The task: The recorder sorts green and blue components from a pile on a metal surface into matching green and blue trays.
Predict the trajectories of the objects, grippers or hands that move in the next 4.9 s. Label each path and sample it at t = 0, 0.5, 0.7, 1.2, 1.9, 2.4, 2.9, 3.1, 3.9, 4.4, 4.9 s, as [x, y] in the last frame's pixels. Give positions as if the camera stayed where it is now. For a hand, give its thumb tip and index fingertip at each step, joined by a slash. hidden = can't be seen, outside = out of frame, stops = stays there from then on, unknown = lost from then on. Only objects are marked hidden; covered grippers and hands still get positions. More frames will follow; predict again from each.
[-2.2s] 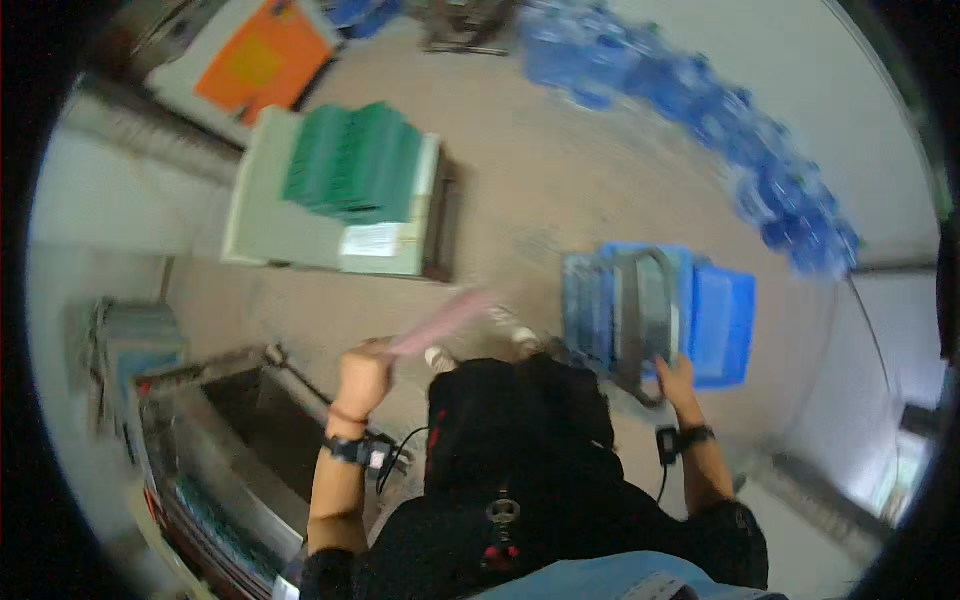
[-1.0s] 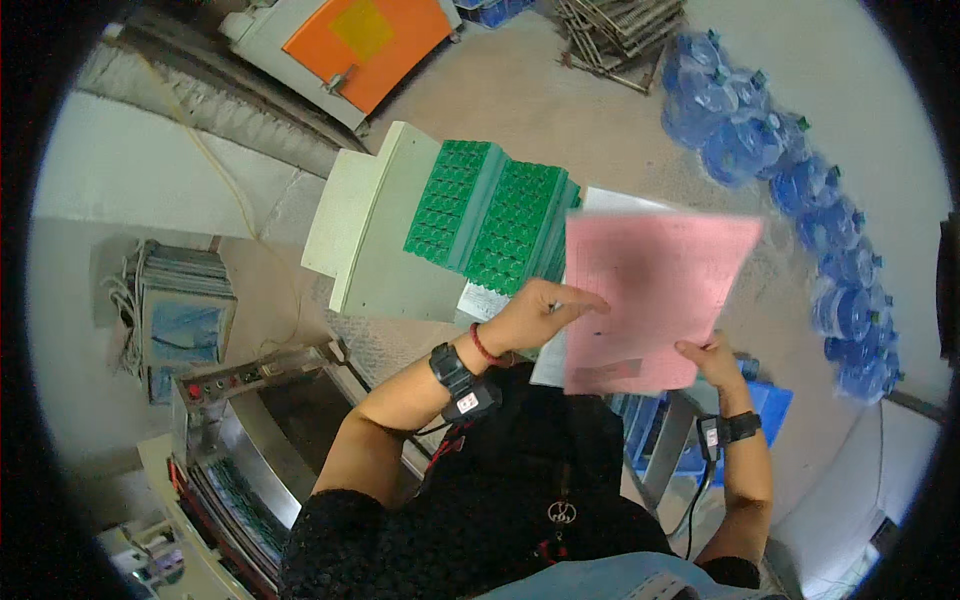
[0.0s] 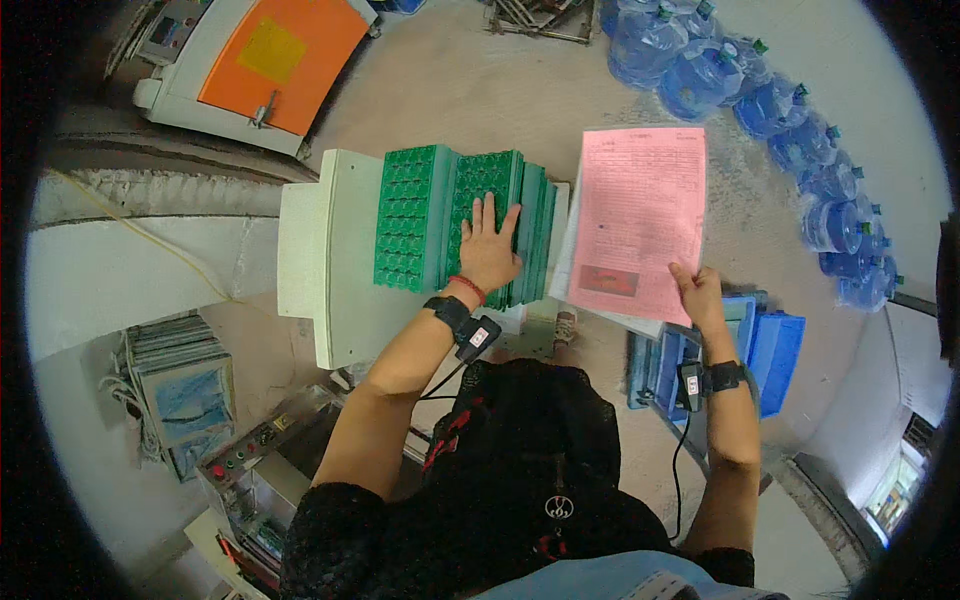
pink and white paper sheets: [641, 225] [562, 219] [562, 225] [560, 203] hidden hidden hidden hidden hidden hidden hidden
long pile of green and blue circuit boards: [315, 571] [315, 571] [315, 571] [315, 571] [315, 571] [315, 571] [315, 571] [315, 571] [304, 558] stops
left hand: [510, 257]/[515, 206] [508, 259]/[508, 205] [518, 269]/[508, 213] [452, 374]/[445, 357] [366, 427]/[362, 415] [303, 510]/[294, 494] [266, 539]/[262, 540] [297, 532]/[291, 542] [343, 561]/[346, 566] [356, 570]/[375, 569] [347, 573]/[365, 566]
right hand: [673, 266]/[681, 287] [597, 257]/[606, 261] [589, 252]/[600, 241] [616, 281]/[617, 284] [416, 385]/[409, 390] [320, 525]/[310, 531] [269, 524]/[289, 528] [273, 544]/[292, 555] [274, 516]/[267, 514] [260, 507]/[254, 490] [260, 517]/[256, 500]

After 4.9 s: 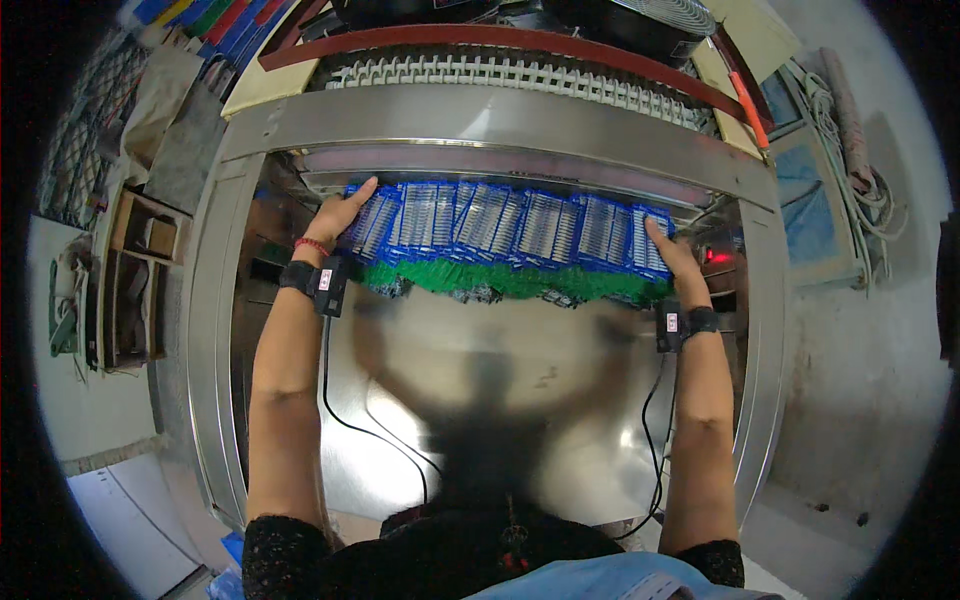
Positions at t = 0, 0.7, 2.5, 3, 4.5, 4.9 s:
long pile of green and blue circuit boards: [499, 244] [519, 245] [547, 251] stops
stack of blue circuit boards: [648, 243] [641, 257] [625, 246] [654, 198] [582, 255] [576, 251]
left hand: [373, 182]/[357, 204] [379, 220]/[352, 226] [610, 269]/[638, 203] [653, 238]/[658, 151] [559, 282]/[604, 214] [559, 279]/[600, 207]
right hand: [651, 220]/[659, 229] [640, 237]/[646, 244] [645, 366]/[639, 362] [645, 368]/[640, 365] [589, 239]/[582, 256] [571, 245]/[573, 253]

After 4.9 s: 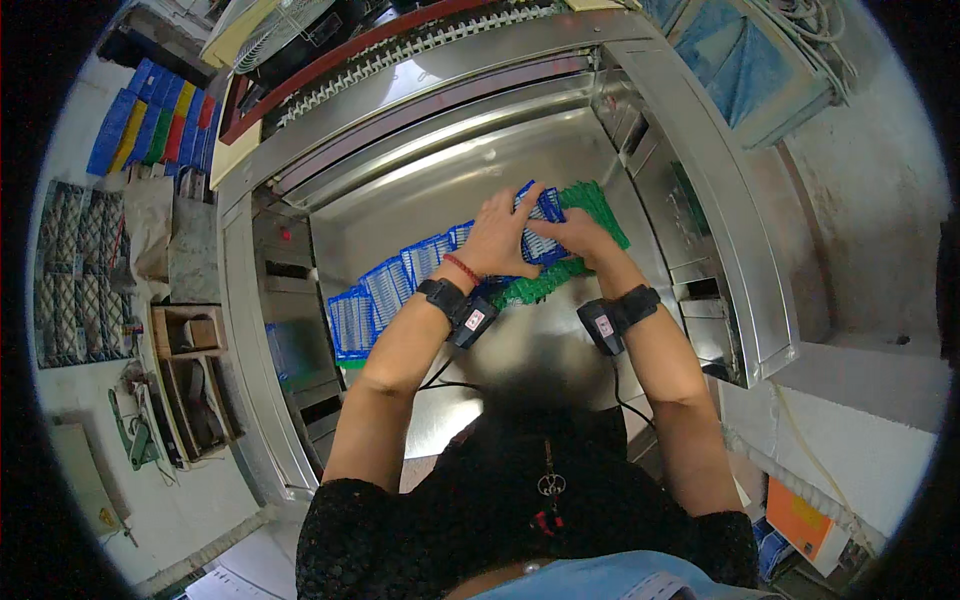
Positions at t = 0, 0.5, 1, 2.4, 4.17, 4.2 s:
stack of blue circuit boards: [540, 228] [525, 234] [516, 232] [620, 316] [599, 315] [599, 315]
left hand: [533, 266]/[540, 184] [514, 292]/[504, 193] [498, 304]/[477, 220] [504, 298]/[480, 215] [602, 308]/[593, 279] [601, 308]/[592, 279]
right hand: [531, 228]/[539, 229] [522, 235]/[531, 231] [521, 233]/[529, 221] [636, 333]/[644, 291] [580, 327]/[611, 280] [580, 327]/[610, 280]

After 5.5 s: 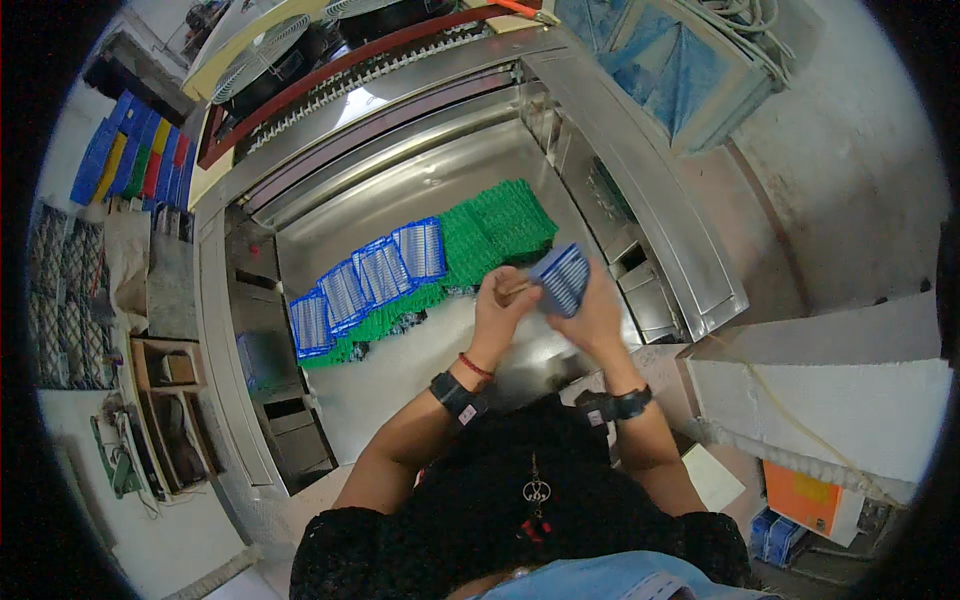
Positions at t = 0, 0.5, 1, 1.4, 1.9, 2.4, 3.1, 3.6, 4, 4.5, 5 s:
stack of blue circuit boards: [559, 280] [670, 203] [687, 205] stops
stack of blue circuit boards: [422, 250] [422, 250] [422, 250] [422, 250] [433, 241] [425, 237] [407, 249] [391, 257] stops
left hand: [533, 292]/[516, 272] [440, 301]/[439, 295] [371, 319]/[364, 315] [406, 306]/[389, 272] [418, 308]/[400, 266] [414, 309]/[394, 265] [378, 291]/[347, 260] stops
right hand: [553, 313]/[594, 254] [646, 230]/[706, 196] [470, 263]/[471, 250] [433, 239]/[455, 232] [442, 226]/[455, 232] [431, 228]/[439, 230] [422, 246]/[435, 236] [404, 247]/[413, 245] [404, 239]/[411, 241] [396, 245]/[398, 243] [394, 249]/[398, 245]

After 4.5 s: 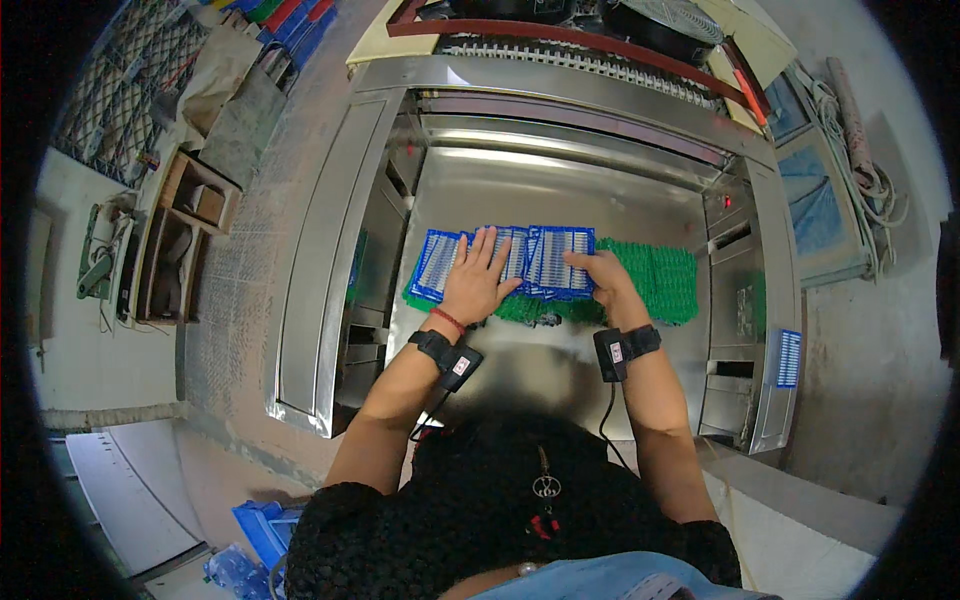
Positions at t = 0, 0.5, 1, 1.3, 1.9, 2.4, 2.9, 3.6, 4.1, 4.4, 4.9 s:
stack of blue circuit boards: [562, 261] [559, 261] [626, 342] [610, 348] [620, 355] [624, 361] [635, 372] [625, 373] [625, 382] [609, 393] [762, 379]
left hand: [517, 280]/[506, 239] [517, 279]/[507, 239] [519, 279]/[510, 238] [516, 278]/[506, 238] [556, 348]/[563, 316] [617, 376]/[627, 332] [614, 380]/[626, 342] [623, 390]/[629, 329] [627, 381]/[620, 360] [621, 388]/[615, 378] [612, 362]/[618, 349]
right hand: [565, 254]/[561, 251] [558, 255]/[557, 251] [646, 355]/[647, 334] [627, 360]/[626, 342] [619, 372]/[636, 337] [624, 377]/[637, 352] [660, 379]/[665, 365] [648, 365]/[645, 354] [642, 365]/[657, 356] [605, 412]/[638, 369] [732, 391]/[785, 364]

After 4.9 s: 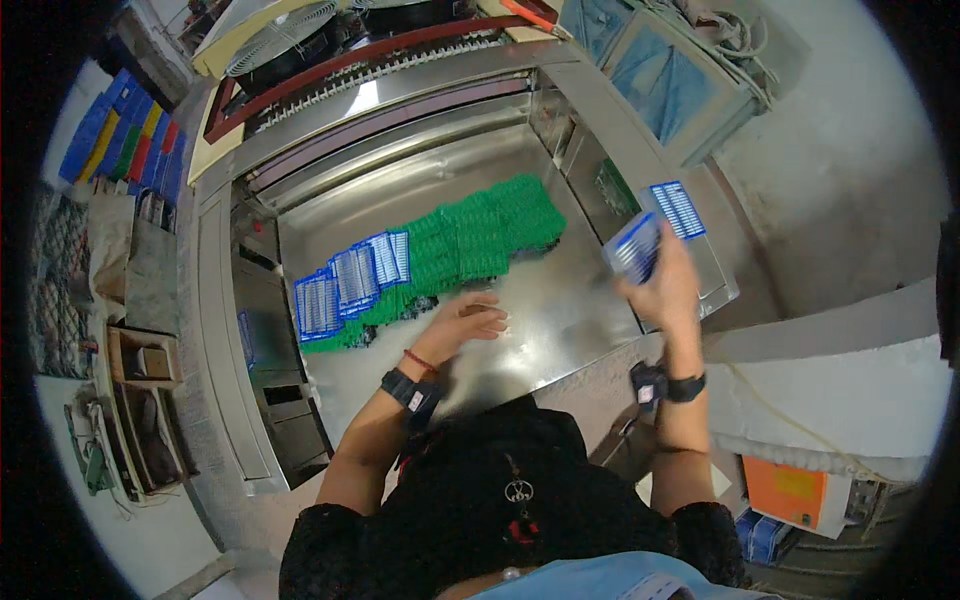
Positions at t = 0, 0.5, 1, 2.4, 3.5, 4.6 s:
stack of blue circuit boards: [634, 247] [684, 207] [684, 209] stops
blue circuit board: [391, 258] [391, 258] [391, 258] [384, 257] [392, 258] [420, 227]
left hand: [490, 315]/[496, 301] [425, 325]/[425, 310] [318, 322]/[309, 318] [343, 308]/[322, 320] stops
right hand: [624, 278]/[666, 220] [672, 220]/[696, 192] [674, 202]/[710, 180] [391, 265]/[417, 246] [408, 231]/[404, 230] [435, 193]/[441, 189]

